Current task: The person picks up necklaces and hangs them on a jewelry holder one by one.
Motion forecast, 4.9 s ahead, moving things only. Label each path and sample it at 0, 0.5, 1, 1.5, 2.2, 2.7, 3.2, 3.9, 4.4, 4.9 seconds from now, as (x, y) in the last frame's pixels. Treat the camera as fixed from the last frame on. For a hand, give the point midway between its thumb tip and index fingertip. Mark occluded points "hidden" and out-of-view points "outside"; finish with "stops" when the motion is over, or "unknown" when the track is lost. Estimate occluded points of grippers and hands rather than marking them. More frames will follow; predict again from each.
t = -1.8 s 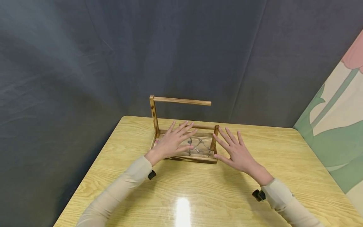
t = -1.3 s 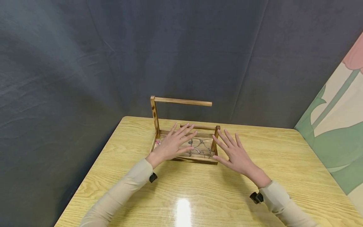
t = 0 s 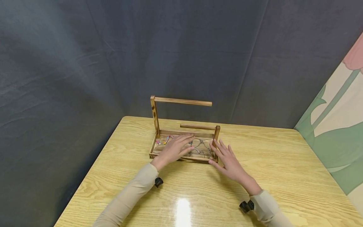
left hand: (198, 143) (199, 144) (199, 144) (200, 146) (200, 148) (201, 150) (200, 151) (201, 150) (200, 150) (202, 147)

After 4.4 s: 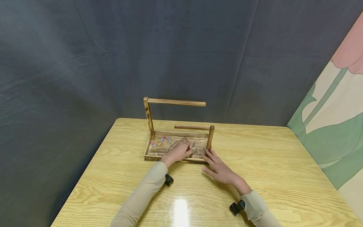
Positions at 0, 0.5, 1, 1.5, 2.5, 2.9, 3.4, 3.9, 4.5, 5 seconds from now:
silver chain necklace: (197, 150) (196, 151) (196, 151) (196, 150) (196, 147) (195, 146) (193, 143) (191, 141) (188, 138) (185, 135)
left hand: (195, 150) (198, 147) (199, 145) (200, 143) (199, 138) (198, 136) (197, 133) (195, 129) (192, 125) (190, 122)

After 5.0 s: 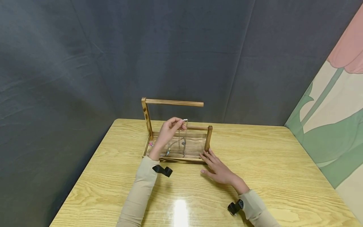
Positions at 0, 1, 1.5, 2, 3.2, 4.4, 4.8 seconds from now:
silver chain necklace: (183, 135) (178, 132) (175, 131) (172, 129) (168, 127) (171, 125) (172, 124)
left hand: (187, 122) (181, 119) (178, 118) (175, 116) (170, 114) (174, 112) (175, 111)

